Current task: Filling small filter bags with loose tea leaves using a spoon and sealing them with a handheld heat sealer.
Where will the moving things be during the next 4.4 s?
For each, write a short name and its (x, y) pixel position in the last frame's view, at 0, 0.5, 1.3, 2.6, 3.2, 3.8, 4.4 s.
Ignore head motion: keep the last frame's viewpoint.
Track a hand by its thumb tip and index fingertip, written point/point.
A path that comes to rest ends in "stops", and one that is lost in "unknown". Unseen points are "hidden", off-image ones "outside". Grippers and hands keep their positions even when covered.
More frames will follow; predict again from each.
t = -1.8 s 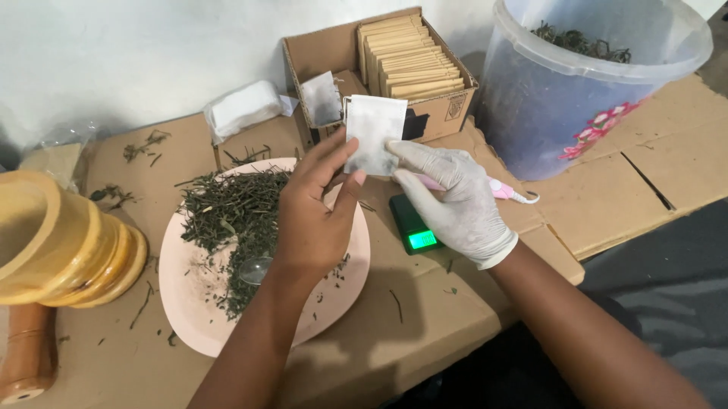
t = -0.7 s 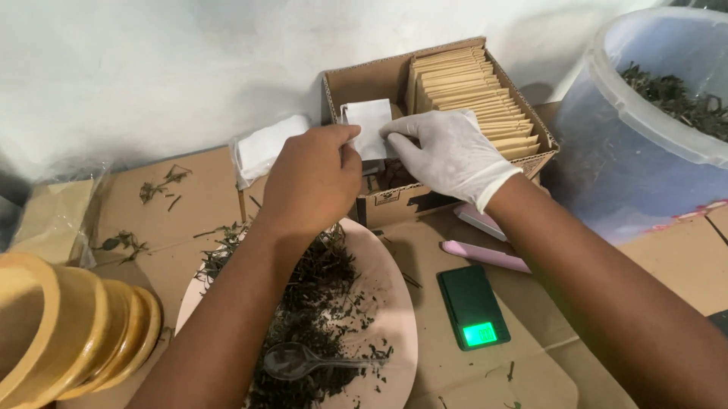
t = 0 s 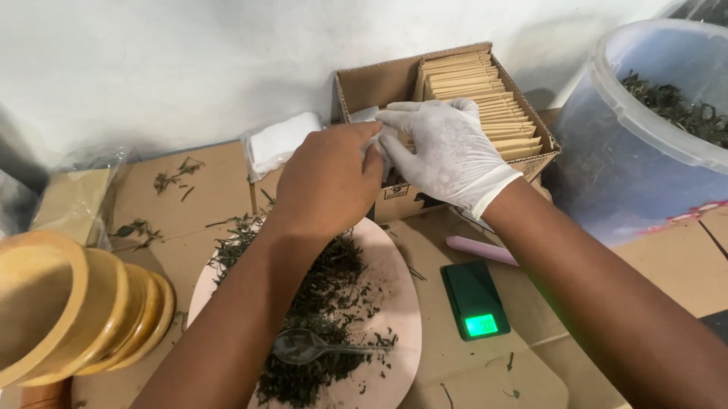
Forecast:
plastic pack of empty filter bags: (282, 142) (282, 142) (251, 128) (286, 243) (285, 247) (290, 245) (292, 233)
left hand: (371, 149)/(374, 130) (259, 169)/(267, 141) (255, 179)/(209, 119) (289, 251)/(284, 219) (280, 254)/(302, 225) (271, 249)/(284, 213) (290, 257)/(245, 193)
right hand: (382, 134)/(368, 120) (287, 164)/(282, 142) (270, 139)/(276, 135) (359, 254)/(338, 254) (322, 272)/(313, 263) (348, 251)/(338, 247) (416, 205)/(411, 192)

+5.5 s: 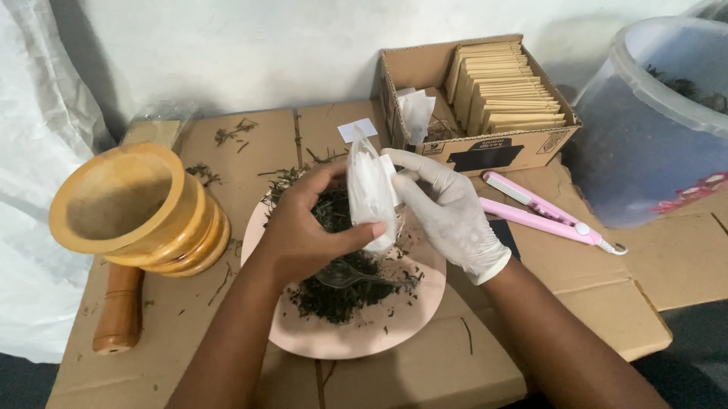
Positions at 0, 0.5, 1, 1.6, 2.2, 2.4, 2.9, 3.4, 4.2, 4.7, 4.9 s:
plastic pack of empty filter bags: (371, 195) (377, 205) (379, 177) (357, 103) (342, 121) (339, 134) stops
white filter bag with string: (389, 176) (369, 189) (349, 203) (310, 118) (316, 153) (328, 163) (324, 213) (293, 222) (293, 229) (307, 236) (310, 239)
clear plastic spoon: (357, 276) (357, 276) (357, 276) (357, 276) (357, 276) (357, 276) (357, 276) (364, 252) (366, 222) (365, 240) (363, 245)
left hand: (380, 232)/(354, 162) (381, 256)/(364, 178) (377, 217)/(356, 153) (322, 175)/(310, 127) (305, 163)/(291, 135) (319, 171)/(316, 160) (311, 202)/(311, 198) (297, 234)/(287, 213) (286, 240)/(296, 221) (293, 242)/(308, 228) (293, 245)/(311, 232)
right hand: (395, 178)/(383, 152) (384, 168)/(377, 151) (365, 200)/(368, 148) (364, 130)/(349, 107) (345, 136)/(334, 108) (339, 165)/(327, 147) (378, 269)/(383, 245) (393, 263)/(395, 253) (407, 237)/(405, 228) (402, 249)/(394, 243) (401, 253)/(391, 246)

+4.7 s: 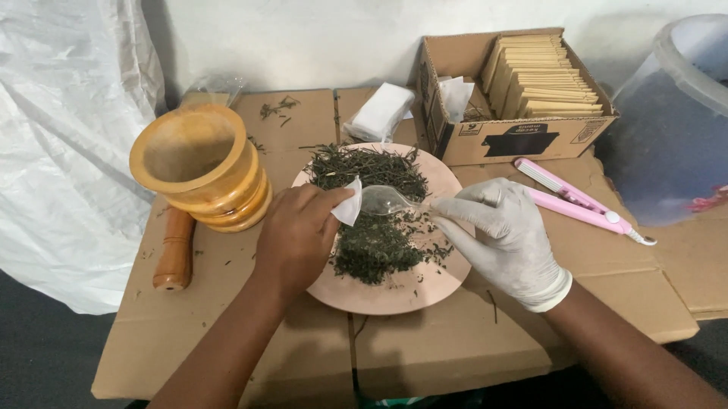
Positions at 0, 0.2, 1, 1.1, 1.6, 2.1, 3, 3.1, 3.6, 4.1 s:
white filter bag with string: (347, 202) (352, 203) (353, 208) (351, 207) (347, 212) (347, 210) (344, 204) (341, 203) (331, 200) (331, 200)
clear plastic spoon: (405, 204) (403, 210) (390, 207) (388, 205) (388, 208) (390, 208) (398, 202) (401, 200) (406, 219) (401, 227)
left hand: (333, 207)/(348, 195) (335, 208)/(353, 196) (361, 234)/(365, 174) (359, 233)/(362, 174) (355, 239)/(359, 189) (353, 229)/(353, 191) (350, 221)/(350, 183) (347, 220)/(346, 182) (338, 219)/(338, 180) (344, 224)/(335, 180)
right hand: (438, 217)/(432, 210) (437, 221)/(429, 213) (422, 217)/(408, 206) (423, 215)/(408, 203) (423, 216)/(408, 208) (428, 215)/(413, 209) (434, 213)/(418, 204) (436, 210)/(426, 203) (442, 221)/(431, 212) (430, 234)/(422, 221)

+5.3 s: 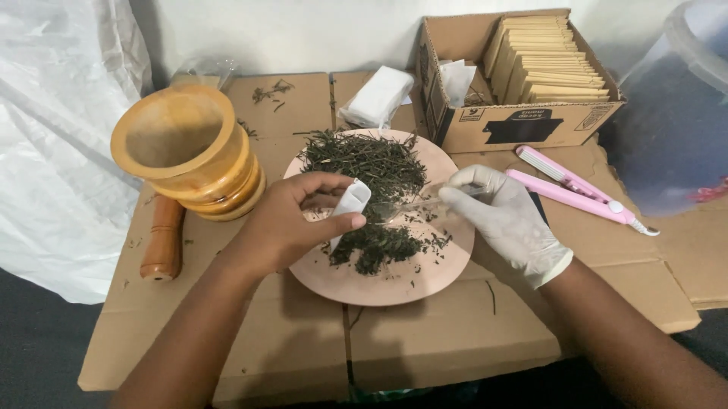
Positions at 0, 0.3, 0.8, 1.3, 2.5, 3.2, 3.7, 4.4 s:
white filter bag with string: (349, 207) (335, 196) (341, 208) (346, 218) (351, 210) (346, 211) (357, 219) (347, 202)
clear plastic spoon: (405, 204) (413, 198) (422, 191) (411, 202) (405, 195) (430, 199) (412, 209) (408, 203)
left hand: (361, 223)/(352, 186) (350, 222)/(338, 176) (357, 231)/(352, 185) (367, 234)/(363, 194) (367, 226)/(365, 189) (361, 230)/(351, 194) (367, 228)/(361, 196) (359, 228)/(350, 184)
right hand: (436, 187)/(438, 187) (447, 182)/(449, 180) (470, 172)/(470, 175) (449, 186)/(452, 187) (435, 193)/(443, 179) (450, 179)/(451, 182) (431, 183)/(436, 184) (435, 177)/(438, 176)

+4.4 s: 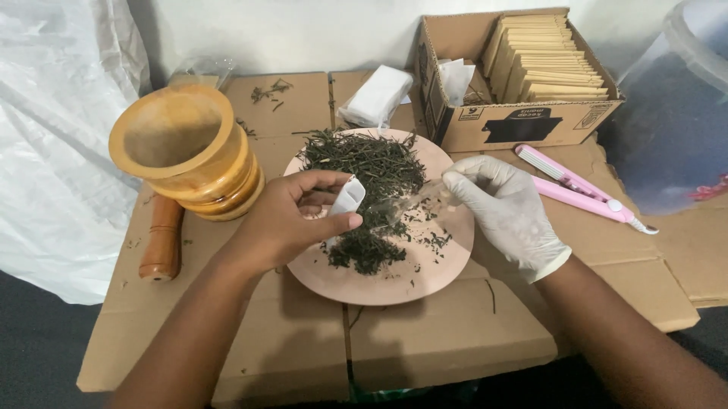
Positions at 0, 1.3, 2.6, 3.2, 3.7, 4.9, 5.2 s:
white filter bag with string: (346, 201) (342, 206) (360, 212) (347, 206) (361, 212) stops
clear plastic spoon: (407, 202) (420, 191) (413, 195) (429, 195) (404, 206) (421, 186) (418, 189)
left hand: (358, 228)/(349, 183) (358, 230)/(351, 186) (380, 230)/(374, 186) (360, 219)/(350, 179) (374, 222)/(363, 190) (375, 237)/(366, 188) (376, 235)/(366, 187)
right hand: (434, 176)/(437, 175) (461, 162)/(463, 164) (448, 198)/(460, 194) (464, 176)/(465, 180) (426, 187)/(427, 184) (468, 164)/(472, 162) (459, 179)/(464, 167)

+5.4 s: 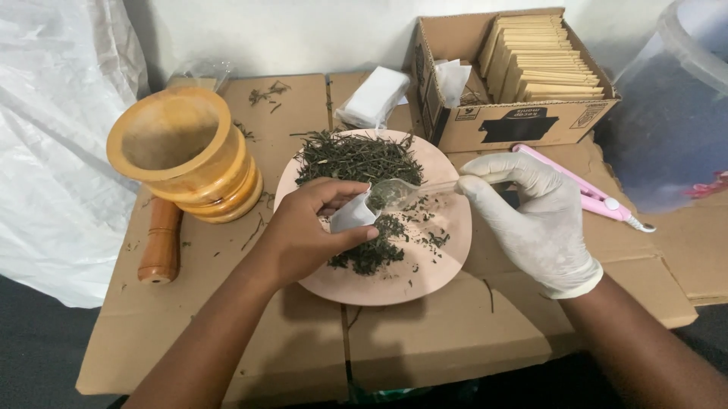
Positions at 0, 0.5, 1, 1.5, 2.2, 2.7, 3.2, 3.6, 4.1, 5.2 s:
white filter bag with string: (353, 212) (352, 213) (355, 210) (340, 191) (385, 196) (389, 186) (386, 187) (401, 173) (401, 173) (370, 155)
clear plastic spoon: (416, 190) (415, 191) (411, 187) (394, 202) hidden hidden hidden (379, 217) stops
left hand: (377, 235)/(367, 189) (376, 234)/(366, 189) (373, 231)/(362, 182) (347, 192)/(306, 144) (377, 216)/(356, 168) (372, 212)/(373, 196) (367, 200)/(356, 180) (354, 208)/(348, 174) (364, 219)/(356, 186) (382, 189)/(361, 151)
right hand: (457, 182)/(462, 170) (456, 188)/(458, 179) (453, 193)/(459, 178) (414, 215)/(430, 161) (396, 198)/(387, 193) (397, 203)/(390, 193) (398, 208)/(395, 197) (406, 185)/(404, 185) (410, 186)/(406, 188) (396, 219)/(387, 177)

